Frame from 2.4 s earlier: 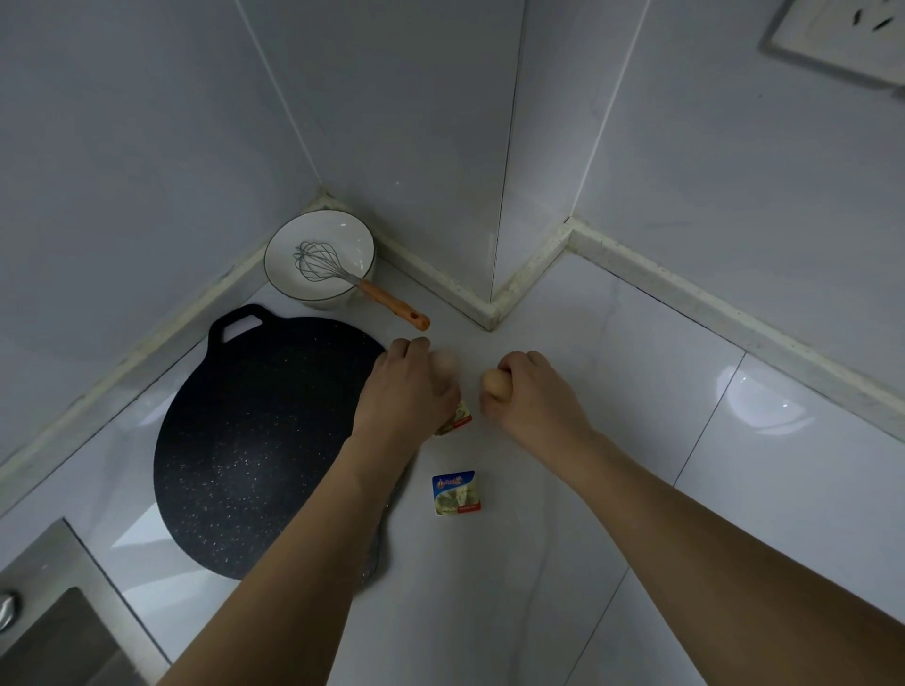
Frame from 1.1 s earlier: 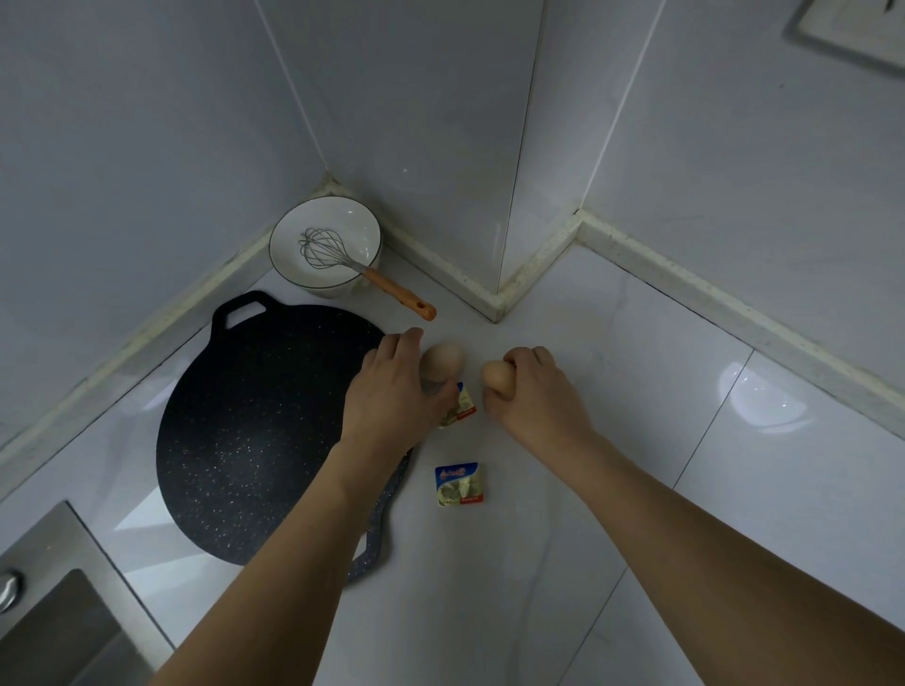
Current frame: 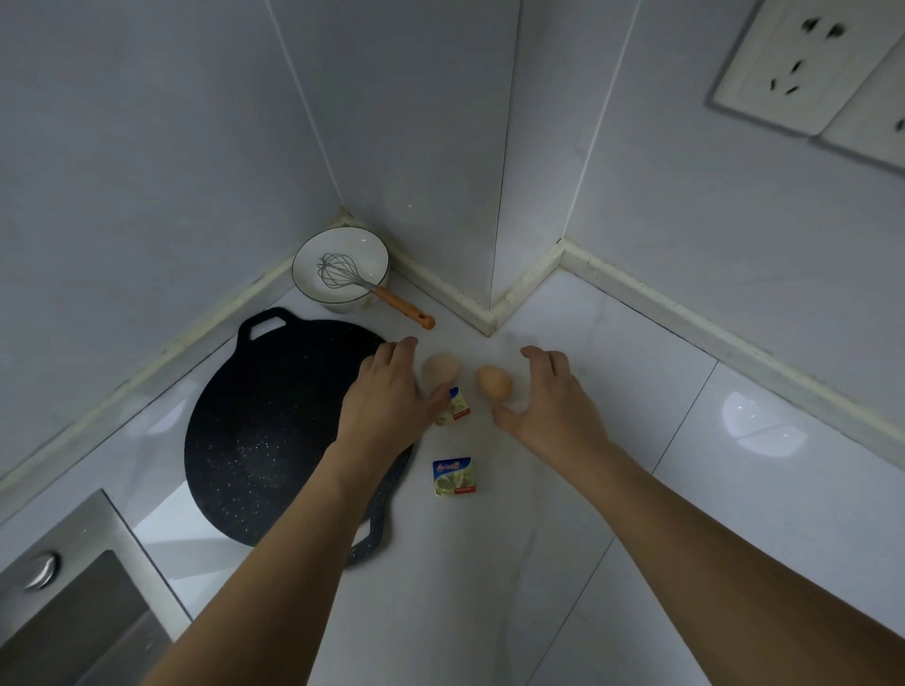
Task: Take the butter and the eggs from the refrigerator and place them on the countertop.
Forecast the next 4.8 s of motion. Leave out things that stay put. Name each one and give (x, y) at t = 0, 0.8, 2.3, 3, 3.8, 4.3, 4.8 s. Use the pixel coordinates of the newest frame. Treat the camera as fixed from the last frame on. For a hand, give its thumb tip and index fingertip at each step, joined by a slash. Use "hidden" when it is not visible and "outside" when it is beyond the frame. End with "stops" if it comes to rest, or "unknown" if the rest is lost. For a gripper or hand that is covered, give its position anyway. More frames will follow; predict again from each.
left hand: (451, 381)/(412, 331) (659, 425)/(632, 342) unknown
right hand: (490, 404)/(523, 346) (705, 488)/(765, 410) unknown

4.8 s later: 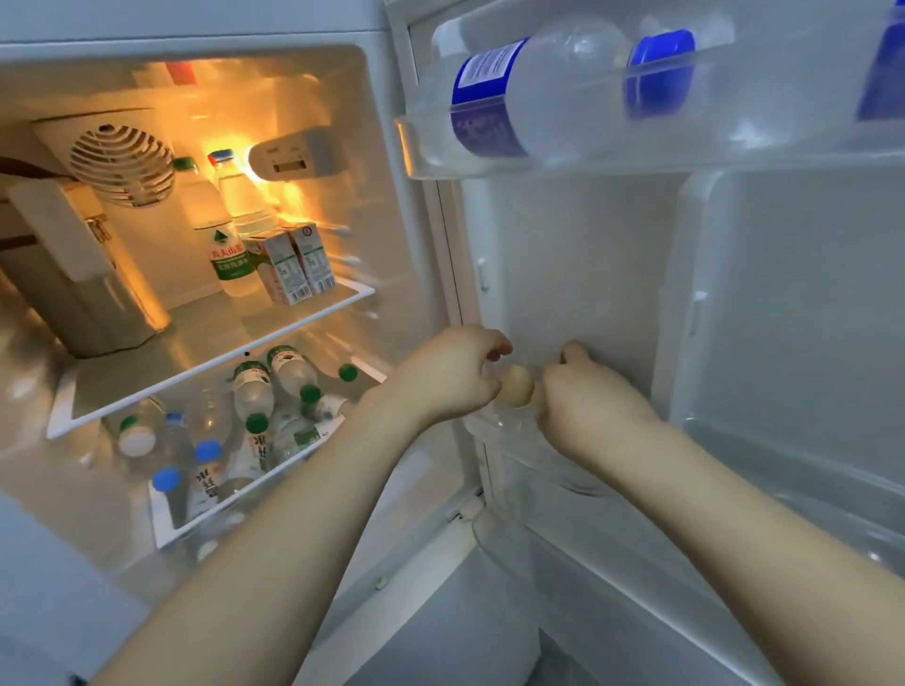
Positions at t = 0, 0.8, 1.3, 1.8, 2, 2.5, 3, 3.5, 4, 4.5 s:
light tan egg: (515, 385) (510, 372) (386, 387) outside outside hidden hidden hidden hidden hidden
light tan egg: (544, 399) (553, 380) (471, 351) (120, 679) outside hidden hidden hidden hidden hidden
left hand: (493, 372)/(507, 342) (516, 377)/(513, 358) (404, 406)/(383, 369) outside outside unknown
right hand: (555, 393)/(550, 385) (551, 371)/(561, 367) (451, 349)/(467, 344) (105, 657)/(101, 674) outside unknown

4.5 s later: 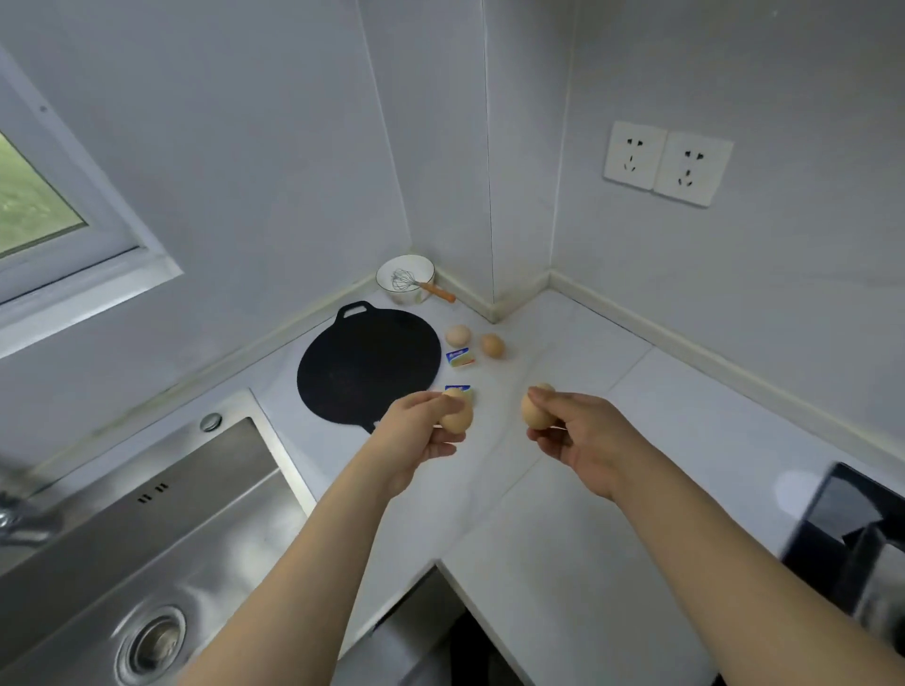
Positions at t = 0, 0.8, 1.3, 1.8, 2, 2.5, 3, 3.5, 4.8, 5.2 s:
light tan egg: (455, 412) (441, 359) (444, 368) stops
light tan egg: (539, 407) (494, 364) (484, 366) (485, 369) (484, 368) (485, 368) (486, 367) (486, 364) (501, 355) (501, 355)
left hand: (458, 402)/(462, 402) (448, 355)/(441, 353) (448, 364)/(437, 360) (452, 367)/(436, 359) (453, 369)/(437, 357) (453, 370)/(436, 356) (454, 370)/(436, 357) (446, 356)/(430, 354) (438, 344)/(419, 327) (442, 349)/(424, 334)
right hand: (527, 388)/(528, 399) (477, 362)/(493, 361) (469, 367)/(484, 365) (472, 368)/(488, 362) (471, 366)/(488, 362) (473, 365)/(490, 364) (472, 365)/(489, 365) (475, 361)/(498, 353) (486, 365)/(512, 353) (490, 369)/(513, 358)

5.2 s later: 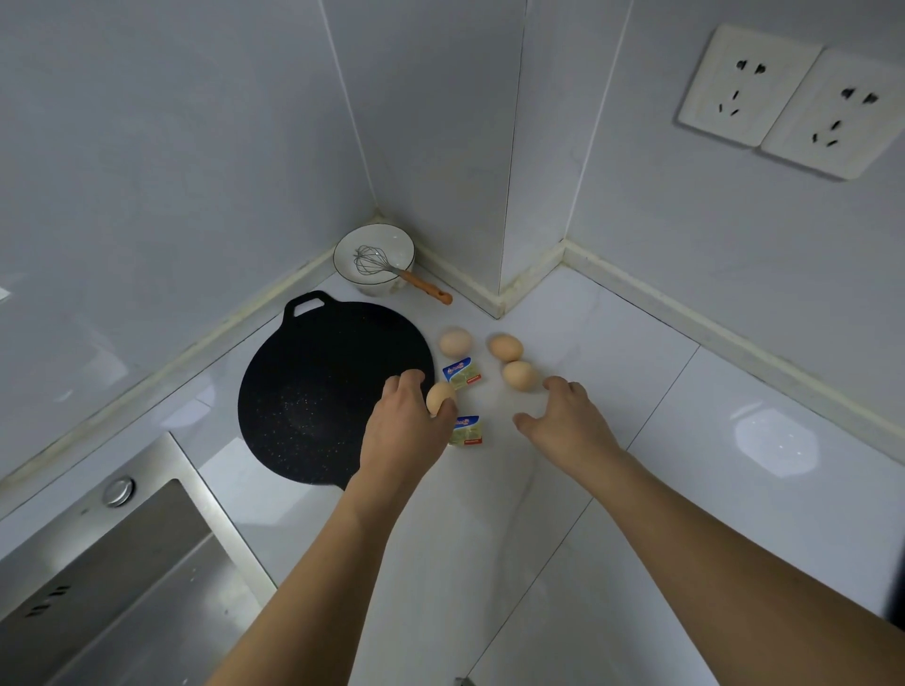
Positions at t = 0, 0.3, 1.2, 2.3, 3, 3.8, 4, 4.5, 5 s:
left hand: (450, 393)/(419, 365) (455, 395)/(426, 366) (747, 622)/(692, 542) unknown
right hand: (517, 414)/(544, 390) (521, 418)/(549, 392) outside/(888, 630) unknown

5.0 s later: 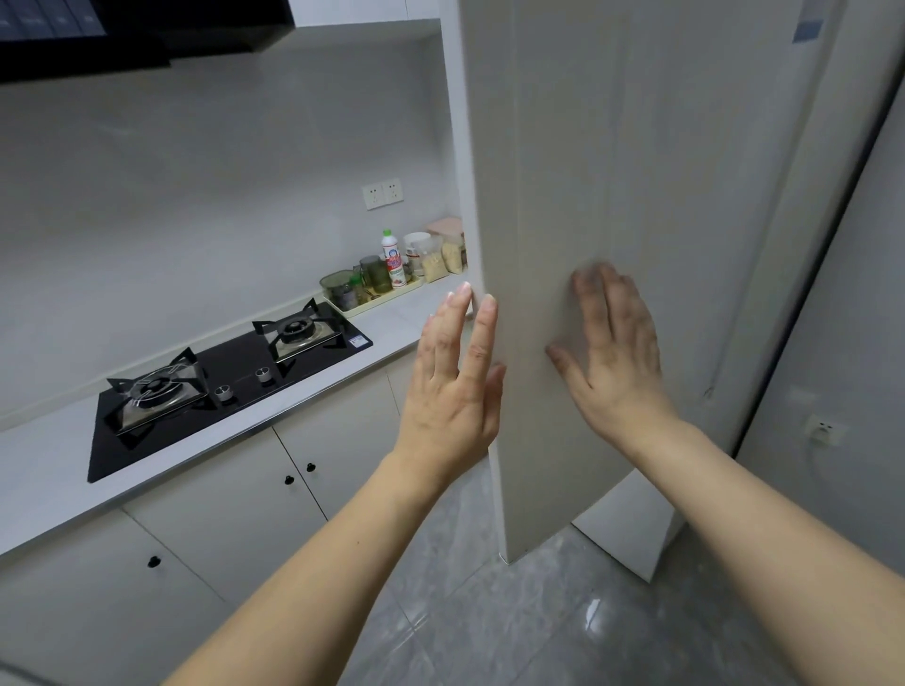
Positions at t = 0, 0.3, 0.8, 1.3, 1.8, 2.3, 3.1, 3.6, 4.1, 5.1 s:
white upper refrigerator door: (622, 240) (597, 222) (572, 196) (558, 184) (556, 164) (578, 150) (612, 148) (630, 147) (624, 154) hidden
left hand: (492, 358)/(482, 299) (468, 341)/(450, 280) (464, 299)/(456, 242) (459, 262)/(441, 222) (457, 237)/(443, 203) (470, 206)/(454, 178) (510, 188)/(491, 165) (533, 182)/(521, 159) (536, 181)/(525, 164) (234, 289)/(217, 274)
right hand: (554, 344)/(584, 272) (525, 320)/(544, 251) (500, 283)/(507, 219) (490, 257)/(491, 200) (495, 236)/(489, 183) (524, 216)/(518, 170) (550, 194)/(545, 157) (567, 189)/(563, 150) (565, 192)/(559, 151) (280, 291)/(262, 252)

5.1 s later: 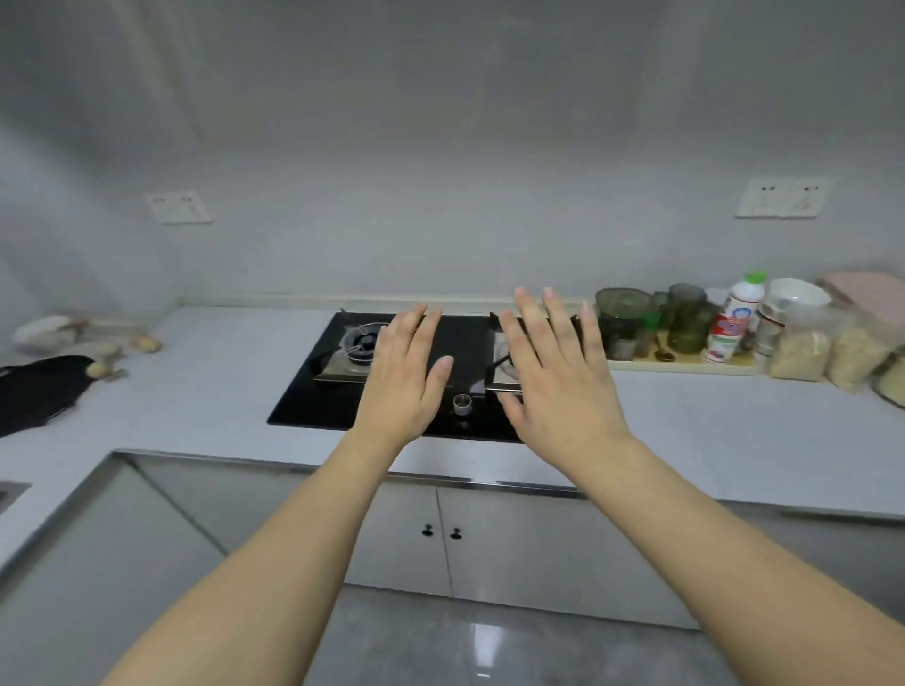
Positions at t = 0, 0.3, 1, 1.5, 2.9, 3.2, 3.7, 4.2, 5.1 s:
light tan egg: (150, 345) (150, 345) (150, 345) (150, 345) (150, 345) (140, 351) (149, 355) (182, 347) (193, 338)
left hand: (446, 354)/(437, 312) (255, 387)/(243, 347) (41, 412)/(16, 377) (76, 329)/(61, 302) (77, 320)/(81, 310) (78, 323)/(83, 313) (98, 314)/(100, 311) (138, 324)/(128, 330) (148, 334)/(141, 334)
right hand: (512, 396)/(520, 315) (317, 411)/(305, 328) (128, 414)/(98, 347) (151, 334)/(135, 286) (120, 336)/(132, 322) (125, 341)/(140, 333) (137, 345)/(148, 341) (164, 340)/(177, 337) (174, 331)/(188, 329)

